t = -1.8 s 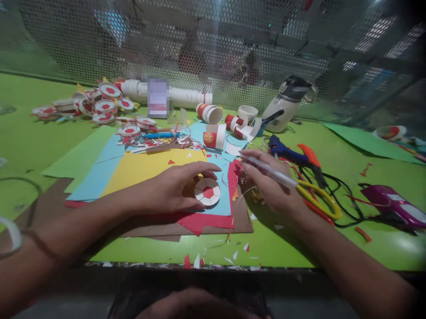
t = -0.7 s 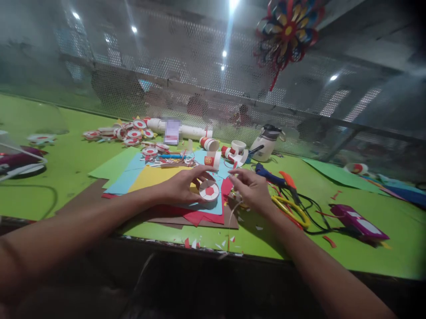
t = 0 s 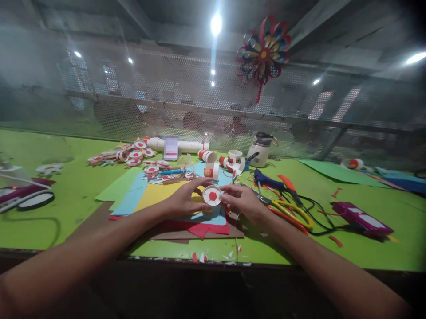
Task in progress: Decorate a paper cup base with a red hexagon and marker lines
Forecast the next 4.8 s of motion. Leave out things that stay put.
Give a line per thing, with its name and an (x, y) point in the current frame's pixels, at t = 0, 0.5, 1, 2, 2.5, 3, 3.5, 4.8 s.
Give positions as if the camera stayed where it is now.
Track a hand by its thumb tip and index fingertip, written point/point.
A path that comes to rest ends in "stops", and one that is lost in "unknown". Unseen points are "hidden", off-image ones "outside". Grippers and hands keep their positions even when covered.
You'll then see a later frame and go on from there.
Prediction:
left hand: (212, 207)/(215, 180) (213, 208)/(216, 189) (213, 206)/(215, 186) (211, 208)/(209, 196) (215, 211)/(219, 198) (214, 211)/(212, 202) (212, 210)/(212, 205) (204, 217)/(215, 197)
right hand: (219, 195)/(216, 192) (223, 190)/(219, 195) (225, 187)/(219, 189) (218, 196)/(214, 194) (219, 194)/(215, 194) (226, 186)/(224, 192) (245, 162)/(244, 168) unknown

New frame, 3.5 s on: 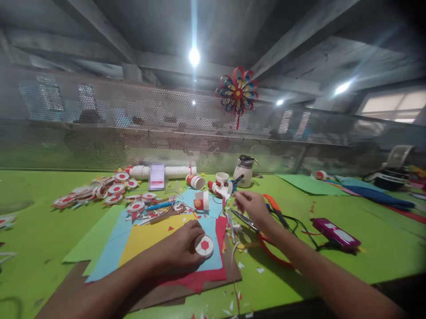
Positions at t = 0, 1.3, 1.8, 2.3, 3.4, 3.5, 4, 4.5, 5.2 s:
blue and black permanent marker: (238, 180) hidden (238, 178) hidden (219, 210) (217, 215) (223, 217) (223, 217) (225, 211)
left hand: (206, 255)/(206, 247) (199, 263)/(208, 234) (198, 262)/(207, 236) (201, 259)/(208, 238) (206, 263)/(203, 244) (207, 264)/(203, 243) (204, 259)/(206, 239) (209, 266)/(203, 244) (199, 227)/(203, 223)

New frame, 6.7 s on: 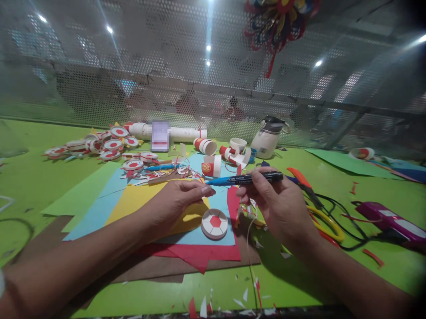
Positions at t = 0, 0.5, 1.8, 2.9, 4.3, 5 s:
blue and black permanent marker: (245, 179) (247, 176) (253, 169) (258, 176) (260, 170) (257, 194)
left hand: (214, 190)/(213, 198) (214, 192)/(214, 198) (185, 183)/(190, 171) (198, 197)/(202, 194) (210, 237)/(220, 201) (214, 237)/(217, 193)
right hand: (253, 172)/(253, 174) (256, 169)/(254, 171) (256, 166)/(252, 163) (251, 171)/(251, 172) (247, 167)/(251, 176) (245, 194)/(243, 195)

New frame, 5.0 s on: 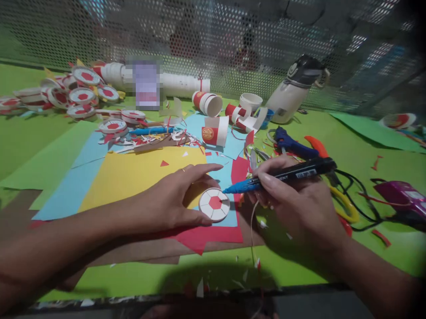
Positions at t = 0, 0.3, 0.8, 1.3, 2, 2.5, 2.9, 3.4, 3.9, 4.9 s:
blue and black permanent marker: (280, 176) (278, 180) (276, 187) (276, 188) (270, 184) (271, 184) (270, 184) (272, 184) (273, 186) (271, 191)
right hand: (260, 176)/(258, 177) (255, 181)/(254, 177) (253, 184)/(254, 187) (259, 186)/(253, 186) (256, 180)/(252, 183) (253, 178)/(251, 183) (252, 181)/(250, 185) (253, 180)/(250, 184) (251, 185)/(247, 189) (247, 192)/(247, 191)

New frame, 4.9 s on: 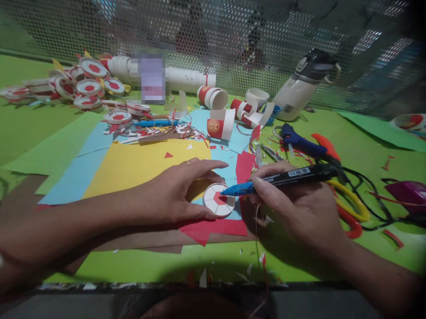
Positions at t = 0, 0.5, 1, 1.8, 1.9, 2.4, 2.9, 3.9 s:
blue and black permanent marker: (280, 181) (279, 180) (277, 179) (282, 178) (289, 175) (302, 163) (298, 163) (296, 164)
left hand: (218, 218)/(226, 166) (219, 217)/(227, 166) (218, 216)/(227, 166) (218, 216)/(227, 165) (218, 216)/(227, 165) (217, 216)/(225, 168) (219, 215)/(222, 179) (219, 215)/(223, 181)
right hand: (254, 181)/(254, 182) (252, 181)/(253, 180) (252, 180)/(250, 176) (255, 179)/(251, 175) (261, 173)/(258, 169) (275, 161)/(272, 150) (273, 163)/(268, 153) (272, 162)/(266, 154)

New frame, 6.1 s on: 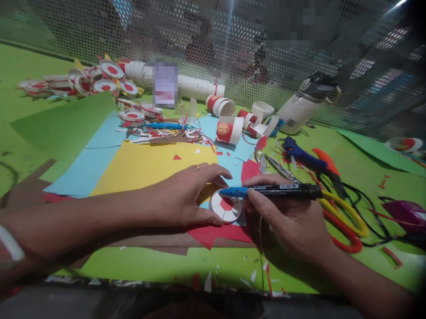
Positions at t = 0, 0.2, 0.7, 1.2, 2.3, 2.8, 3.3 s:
blue and black permanent marker: (270, 191) (271, 191) (270, 191) (270, 191) (279, 194) (274, 194) (273, 194)

